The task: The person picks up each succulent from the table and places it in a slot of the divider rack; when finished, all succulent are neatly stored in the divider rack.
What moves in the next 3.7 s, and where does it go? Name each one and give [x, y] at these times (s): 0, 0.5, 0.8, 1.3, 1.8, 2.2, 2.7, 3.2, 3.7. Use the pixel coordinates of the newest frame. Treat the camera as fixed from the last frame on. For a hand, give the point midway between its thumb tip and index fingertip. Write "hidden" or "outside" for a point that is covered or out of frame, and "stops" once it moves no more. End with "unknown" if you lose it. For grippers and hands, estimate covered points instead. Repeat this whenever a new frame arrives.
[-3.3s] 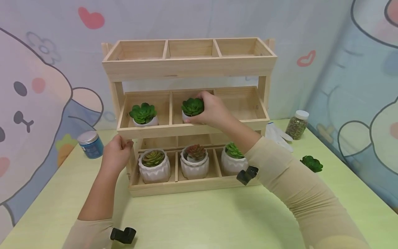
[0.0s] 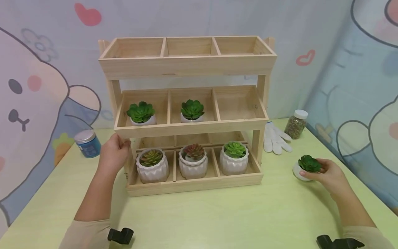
dark green succulent in small white pot: [307, 168] [308, 168] [306, 166] [282, 156] [264, 123] [249, 99] [239, 105] [238, 107] [238, 108]
right hand: [299, 163] [298, 165] [296, 163] [278, 156] [260, 128] [244, 104] [234, 108] stops

